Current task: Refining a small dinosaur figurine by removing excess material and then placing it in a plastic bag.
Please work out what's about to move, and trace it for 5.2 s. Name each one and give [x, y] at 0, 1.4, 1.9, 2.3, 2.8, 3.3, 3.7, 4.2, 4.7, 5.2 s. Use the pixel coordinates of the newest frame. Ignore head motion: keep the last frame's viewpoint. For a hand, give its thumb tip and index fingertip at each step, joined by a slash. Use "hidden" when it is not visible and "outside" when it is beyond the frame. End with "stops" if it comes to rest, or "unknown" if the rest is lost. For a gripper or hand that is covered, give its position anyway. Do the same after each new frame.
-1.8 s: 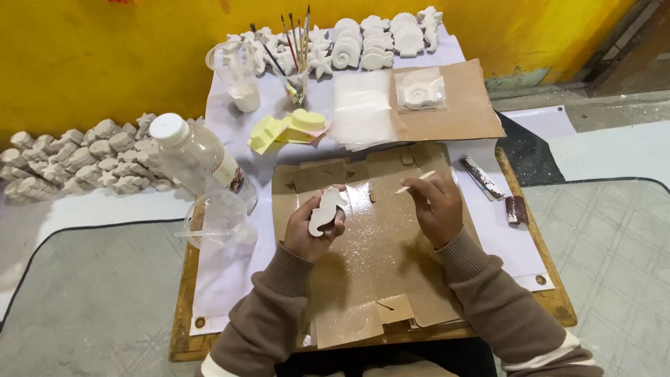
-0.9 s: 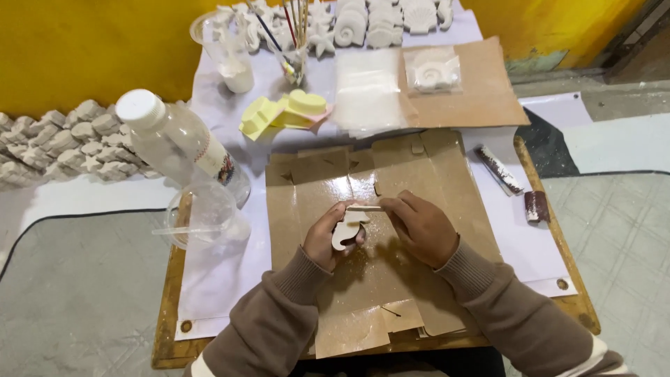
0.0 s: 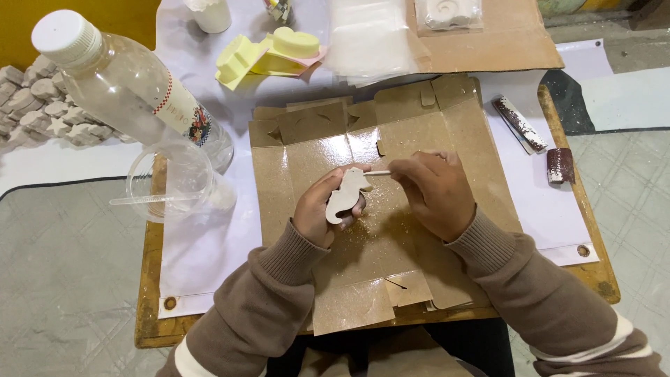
thin wooden scraping stick: [381, 173] [371, 190] [373, 184] [374, 189] [367, 191] [362, 199] [360, 202] [352, 213] stops
left hand: [339, 172]/[367, 164] [327, 173]/[356, 162] [344, 184]/[368, 172] [341, 184]/[366, 173] [327, 181]/[351, 166] stops
right hand: [397, 172]/[384, 167] [388, 185]/[376, 185] [391, 183]/[378, 179] [394, 183]/[378, 182] [381, 190]/[373, 188] [373, 204]/[367, 201] [372, 206]/[365, 203] [365, 215]/[357, 211] [361, 220]/[354, 217] [369, 219]/[364, 215]

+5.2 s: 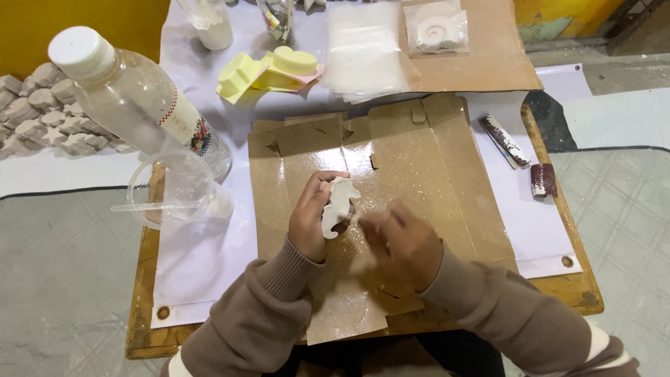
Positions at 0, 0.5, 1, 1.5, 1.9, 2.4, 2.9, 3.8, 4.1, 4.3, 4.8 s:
white plaster seahorse-shaped figurine: [337, 206] [338, 208] [340, 209] [342, 211] [340, 211] [341, 214] [357, 225] [330, 186] [332, 195] stops
thin wooden scraping stick: [351, 220] [348, 222] [355, 212] [360, 209] [363, 200] [366, 196] [385, 200] [366, 201] [352, 220] [355, 213] [353, 210]
left hand: [321, 185]/[342, 174] [322, 186]/[344, 175] [323, 187]/[345, 177] [326, 188]/[349, 178] [326, 189]/[347, 181] [332, 193]/[353, 183] [346, 199]/[365, 180] [307, 184]/[321, 159] [311, 187]/[328, 161] [314, 191]/[333, 167] [312, 189]/[327, 167]
right hand: [365, 226]/[359, 221] [362, 228]/[355, 224] [369, 219]/[364, 214] [372, 218]/[367, 215] [376, 206]/[376, 205] [382, 199]/[380, 199] [367, 218]/[363, 194] [379, 209]/[376, 200] [364, 224]/[358, 216] [367, 217]/[360, 211] [368, 213]/[361, 209]

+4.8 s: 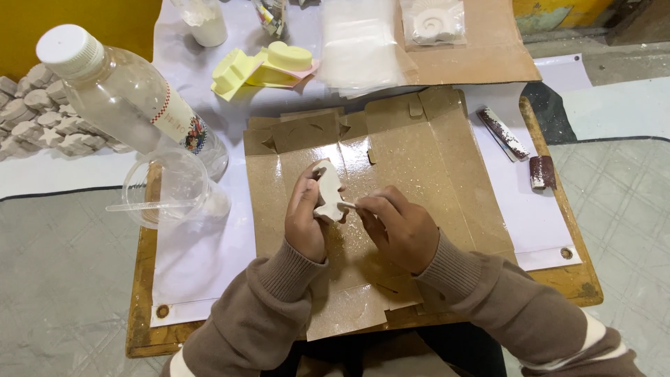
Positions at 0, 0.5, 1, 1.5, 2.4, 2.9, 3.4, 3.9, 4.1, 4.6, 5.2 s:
white plaster seahorse-shaped figurine: [329, 191] [326, 189] [325, 189] [326, 190] [336, 194] [338, 197] [338, 200] [339, 206] stops
thin wooden scraping stick: [350, 205] [350, 205] [349, 207] [347, 212] [353, 205] [352, 204] [354, 202] [359, 197] [364, 191] [362, 198] [367, 190]
left hand: [308, 185]/[323, 162] [306, 187]/[315, 162] [301, 184]/[307, 162] [302, 185]/[309, 163] [313, 186]/[330, 162] [316, 185]/[333, 160] [318, 187]/[336, 162] [323, 191]/[344, 168] [330, 194]/[352, 170] stops
right hand: [365, 209]/[358, 204] [364, 209]/[360, 204] [361, 215]/[357, 205] [361, 219]/[354, 210] [367, 208]/[361, 203] [366, 210]/[362, 204] [368, 206]/[363, 201] [373, 200]/[369, 196] [378, 193]/[374, 190] [377, 202]/[372, 198] [383, 193]/[378, 189]

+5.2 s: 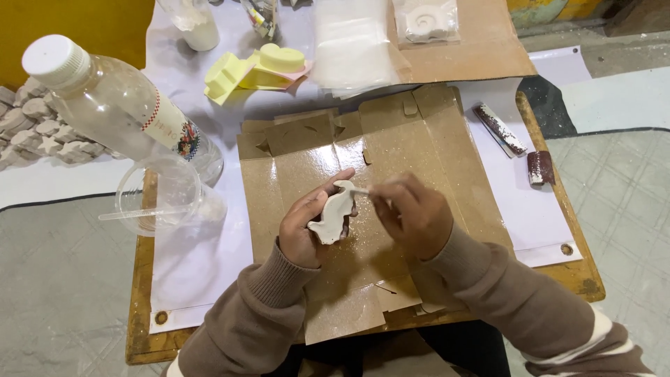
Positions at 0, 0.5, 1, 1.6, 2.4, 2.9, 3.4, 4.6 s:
thin wooden scraping stick: [361, 192] [354, 205] [346, 215] [346, 211] [352, 206] [349, 211] stops
right hand: [378, 194]/[372, 191] [368, 208]/[364, 205] [361, 218]/[357, 215] [361, 215]/[356, 212] [368, 213]/[364, 209] [366, 215]/[362, 211] stops

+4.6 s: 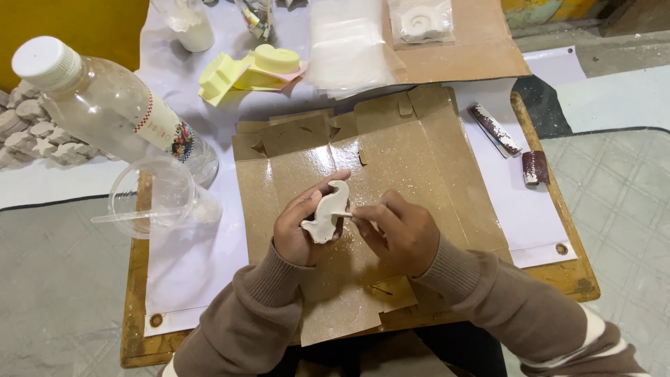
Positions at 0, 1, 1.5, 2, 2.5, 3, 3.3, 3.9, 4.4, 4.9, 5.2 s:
white plaster seahorse-shaped figurine: [328, 213] [341, 231] [355, 198] [308, 192] [323, 205] [327, 210] [325, 211] [328, 214] [330, 215] [328, 213] [342, 216]
thin wooden scraping stick: [343, 214] [374, 198] [391, 187] [374, 173] [333, 216] [346, 200] [345, 202] [350, 198] [352, 199] [363, 197] [370, 205]
left hand: [317, 197]/[344, 173] [335, 208]/[348, 172] [376, 230]/[343, 175] [283, 176]/[301, 163] [301, 184]/[333, 171] [312, 185]/[340, 180] [313, 187]/[340, 180] [320, 189]/[348, 180] [323, 190]/[351, 183] [316, 191]/[338, 181] [339, 207]/[351, 201]
right hand: [361, 217]/[354, 212] [354, 209]/[347, 188] [371, 181]/[361, 197] [378, 178]/[367, 167] [350, 220]/[345, 214] [363, 204]/[358, 203] [362, 206]/[358, 203] [371, 198]/[363, 199] [374, 198]/[365, 201] [377, 200]/[371, 196] [380, 206]/[374, 199]

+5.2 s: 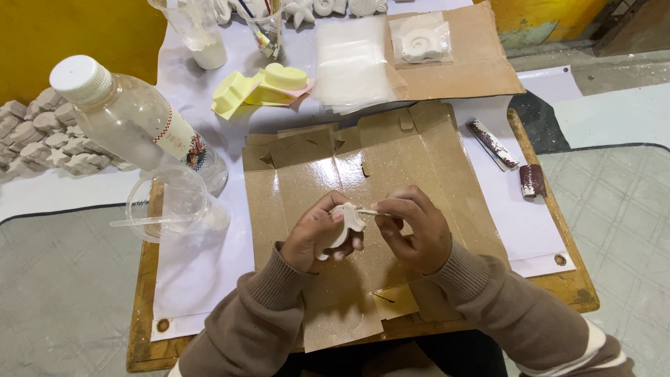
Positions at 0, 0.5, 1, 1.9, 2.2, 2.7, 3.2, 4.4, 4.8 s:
thin wooden scraping stick: [372, 213] [358, 213] [357, 214] [358, 219] [359, 218] [358, 218] [350, 207] [349, 198] [347, 201]
left hand: [342, 215]/[353, 210] [341, 214]/[359, 209] [339, 213]/[356, 208] [343, 215]/[362, 212] [338, 211]/[357, 206] [338, 211]/[357, 207] [330, 202]/[347, 188] [334, 199]/[334, 197] [336, 200]/[336, 197]
right hand: [381, 214]/[376, 207] [377, 209]/[366, 208] [373, 216]/[362, 213] [373, 224]/[359, 222] [380, 215]/[366, 214] [372, 221]/[361, 219] [373, 208]/[362, 206] [373, 205]/[361, 199] [373, 204]/[357, 200]

